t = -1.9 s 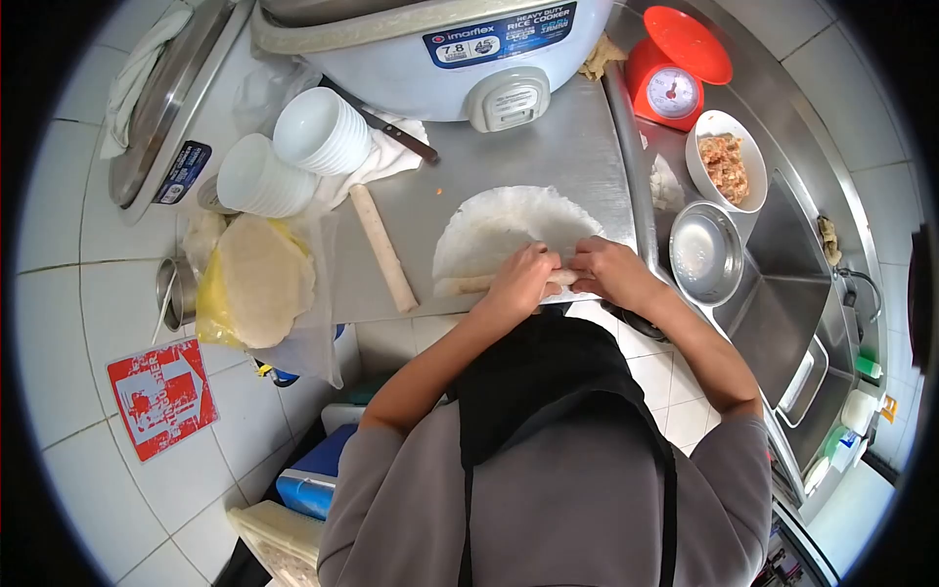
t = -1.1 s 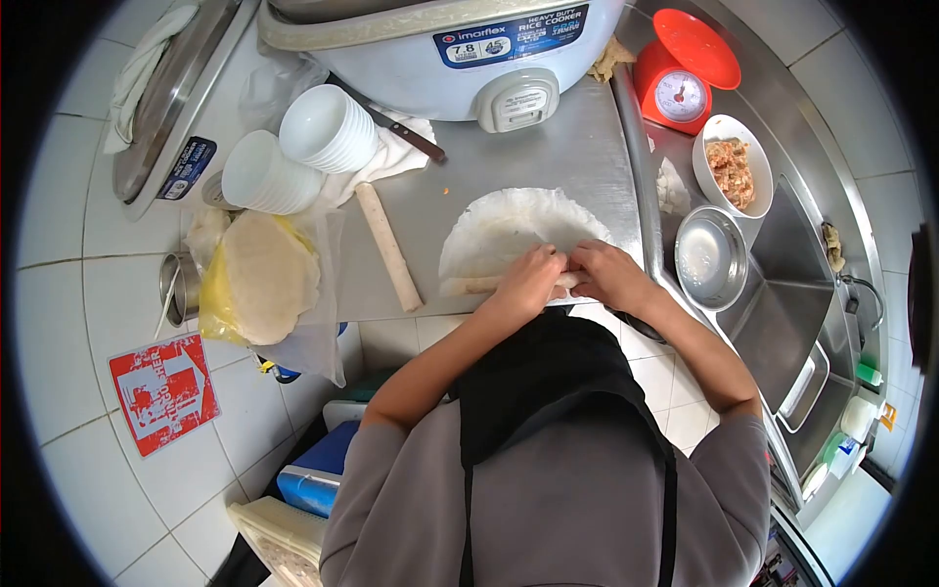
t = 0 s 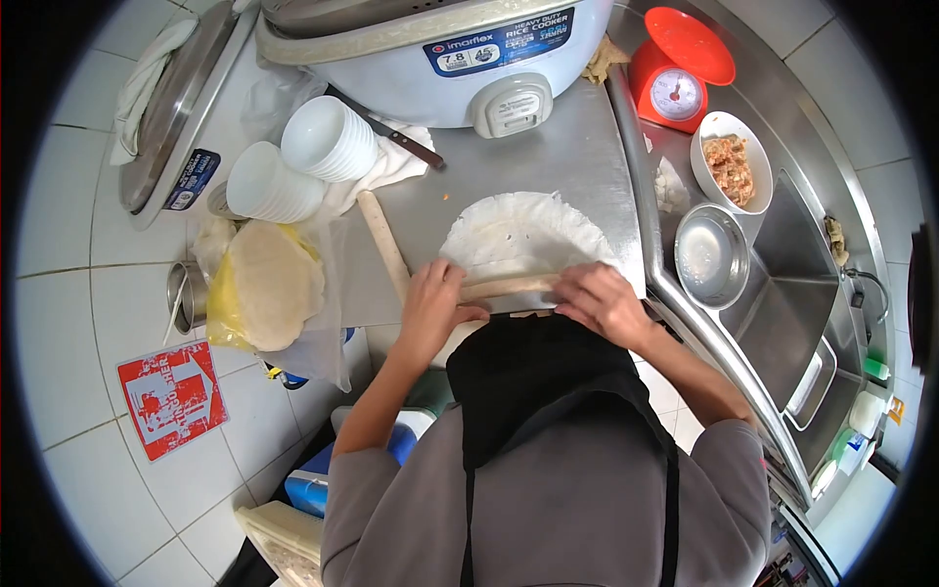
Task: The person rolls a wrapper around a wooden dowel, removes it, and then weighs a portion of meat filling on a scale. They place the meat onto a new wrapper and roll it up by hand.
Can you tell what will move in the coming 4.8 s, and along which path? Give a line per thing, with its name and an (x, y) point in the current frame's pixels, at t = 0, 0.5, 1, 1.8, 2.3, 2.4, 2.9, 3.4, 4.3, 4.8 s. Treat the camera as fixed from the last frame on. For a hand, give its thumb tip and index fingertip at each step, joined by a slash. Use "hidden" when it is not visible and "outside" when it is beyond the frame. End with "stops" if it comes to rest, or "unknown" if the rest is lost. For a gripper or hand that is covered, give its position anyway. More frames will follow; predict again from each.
rolled spring roll wrapper with filling: (518, 276) (523, 268) (523, 261) (521, 244) (526, 251) (527, 253) (525, 252) (519, 251) (522, 254) (511, 259)
left hand: (480, 306)/(462, 280) (511, 299)/(522, 264) (512, 288)/(524, 253) (524, 267)/(525, 234) (522, 271)/(526, 241) (522, 271)/(527, 242) (522, 270)/(527, 243) (519, 271)/(524, 243) stops
right hand: (568, 307)/(561, 282) (564, 284)/(554, 263) (569, 280)/(551, 253) (557, 265)/(534, 237) (564, 270)/(557, 244) (636, 244)/(643, 220) (695, 260)/(697, 257) (572, 261)/(545, 234) (709, 254)/(712, 246) (532, 215)/(498, 192)

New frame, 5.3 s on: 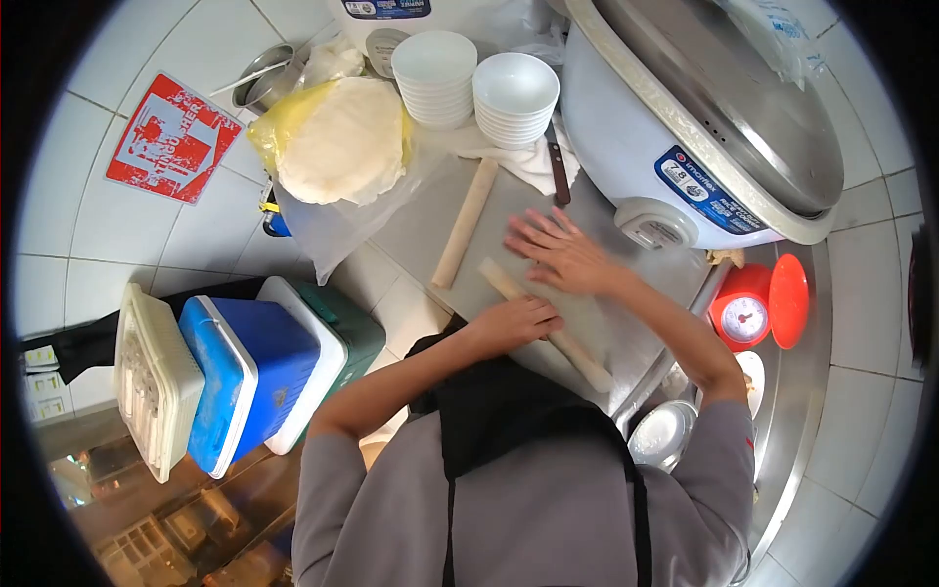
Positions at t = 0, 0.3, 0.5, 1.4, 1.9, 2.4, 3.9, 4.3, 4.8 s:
rolled spring roll wrapper with filling: (549, 326) (553, 328) (552, 328) (559, 328) (568, 324) (572, 318) (561, 322) (565, 317) (562, 308)
left hand: (538, 334)/(560, 320) (540, 334)/(560, 321) (539, 337)/(559, 323) (541, 339)/(570, 320) (552, 330)/(578, 319) (557, 325)/(584, 310) (539, 321)/(571, 307) (521, 291)/(548, 273) (516, 280)/(532, 259)
right hand: (531, 266)/(512, 236) (525, 289)/(503, 263) (520, 267)/(498, 236) (555, 357)/(570, 336) (568, 352)/(579, 326) (576, 337)/(590, 313) (567, 343)/(577, 321) (585, 338)/(601, 316) (556, 353)/(582, 320)

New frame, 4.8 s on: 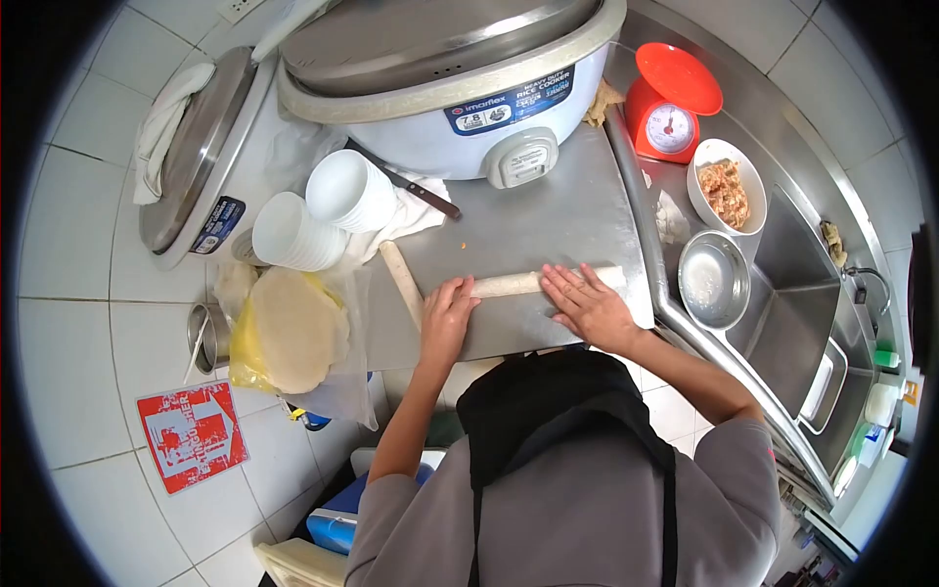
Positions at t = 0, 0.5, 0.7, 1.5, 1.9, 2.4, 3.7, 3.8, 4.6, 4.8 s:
rolled spring roll wrapper with filling: (525, 283) (546, 283) (547, 283) (560, 281) (585, 313) (587, 335) (564, 321) (564, 320) (570, 323) (578, 326)
left hand: (478, 301)/(470, 277) (503, 301)/(490, 271) (551, 299)/(544, 262) (582, 293)/(576, 262) (604, 318)/(580, 285) (593, 332)/(573, 300) (582, 349)/(564, 297) (581, 352)/(569, 301) (586, 350)/(583, 312) (590, 347)/(581, 312)
right hand: (557, 315)/(546, 276) (642, 282)/(638, 261) (713, 279)/(718, 255) (709, 316)/(716, 313) (701, 332)/(710, 318) (613, 345)/(615, 316) (587, 314)/(577, 310) (586, 307)/(580, 306) (598, 324)/(585, 308) (605, 336)/(602, 316)

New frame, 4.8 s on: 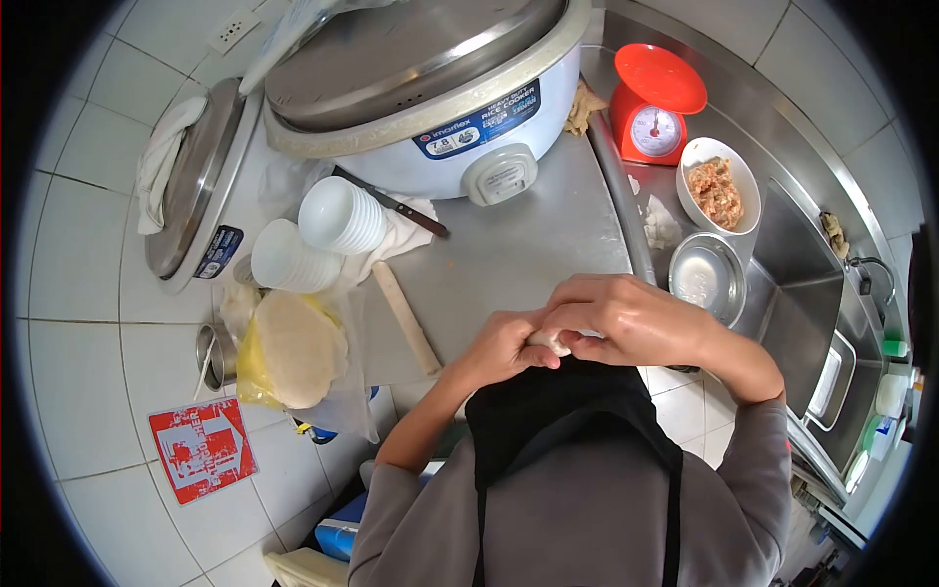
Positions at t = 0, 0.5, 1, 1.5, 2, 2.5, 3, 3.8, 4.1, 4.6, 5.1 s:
rolled spring roll wrapper with filling: (550, 342) (550, 339) (525, 306) (514, 269) (509, 252) (553, 267) (556, 274) (622, 291) (623, 288) (622, 313) (613, 303)
left hand: (563, 362)/(559, 327) (563, 363)/(564, 325) (516, 315)/(545, 306) (462, 262)/(506, 221) (526, 273)/(518, 211) (553, 248)/(548, 242) (556, 300)/(552, 240) (634, 319)/(627, 283) (617, 316)/(627, 282) (619, 341)/(628, 296) (621, 344)/(617, 288)
right hand: (574, 352)/(570, 332) (559, 337)/(563, 327) (543, 299)/(546, 281) (526, 310)/(530, 263) (529, 293)/(521, 267) (689, 216)/(692, 202) (585, 272)/(573, 257) (691, 319)/(701, 327) (702, 314)/(708, 310) (656, 335)/(666, 313) (634, 313)/(632, 295)

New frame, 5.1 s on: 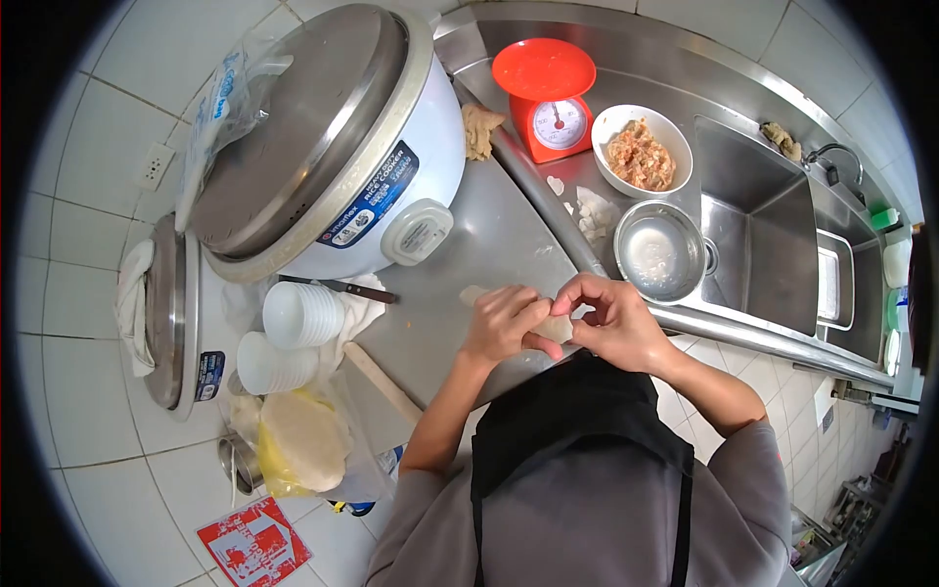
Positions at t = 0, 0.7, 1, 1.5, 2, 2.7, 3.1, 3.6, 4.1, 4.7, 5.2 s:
rolled spring roll wrapper with filling: (543, 323) (528, 325) (536, 332) (542, 347) (546, 355) (532, 350) (453, 323) (482, 315) (480, 311) (486, 292) (494, 282)
left hand: (566, 357)/(545, 305) (546, 356)/(537, 308) (532, 354)/(546, 326) (538, 366)/(560, 334) (549, 369)/(554, 342) (512, 368)/(552, 349) (401, 343)/(474, 313) (437, 331)/(431, 321) (446, 329)/(441, 322) unknown
right hand: (565, 325)/(557, 310) (546, 324)/(549, 316) (545, 327)/(538, 319) (577, 341)/(555, 349) (552, 348)/(544, 342) (547, 353)/(535, 343) (499, 361)/(479, 310) (517, 321)/(498, 294) (487, 335)/(453, 325) (511, 304)/(485, 275) (550, 280)/(544, 245)

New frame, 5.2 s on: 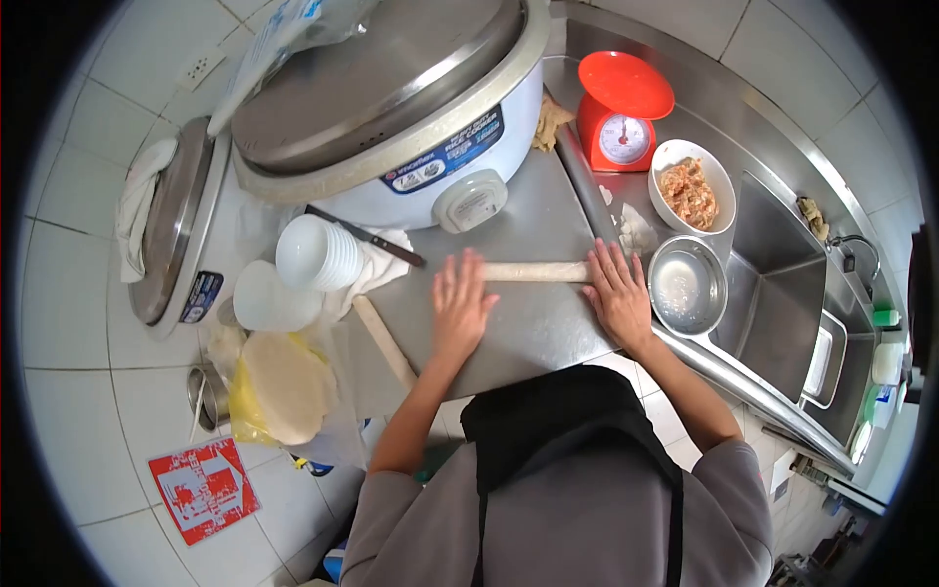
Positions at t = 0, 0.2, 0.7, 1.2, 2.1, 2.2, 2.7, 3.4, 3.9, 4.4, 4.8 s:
rolled spring roll wrapper with filling: (531, 271) (526, 269) (490, 298) (407, 338) stops
round flat white wrapper sheet: (286, 386) (286, 386) (286, 386) (275, 389) (348, 341) (400, 337) (550, 295) (539, 290) (536, 299) stops
left hand: (492, 288)/(471, 252) (517, 288)/(512, 251) (456, 271)/(442, 251) (297, 363)/(288, 360) (242, 365)/(248, 368) (291, 330)/(294, 334) (528, 414)/(523, 381) (471, 282)/(448, 269) (462, 303)/(448, 289) (488, 320)/(482, 300) (501, 256)/(482, 241)
right hand: (587, 285)/(591, 249) (557, 288)/(553, 251) (519, 321)/(492, 277) (422, 334)/(430, 310) (414, 328)/(374, 261) (423, 331)/(392, 298) (626, 276)/(602, 271) (600, 317)/(591, 304) (589, 358)/(586, 347) (705, 192)/(713, 180) (596, 260)/(605, 245)

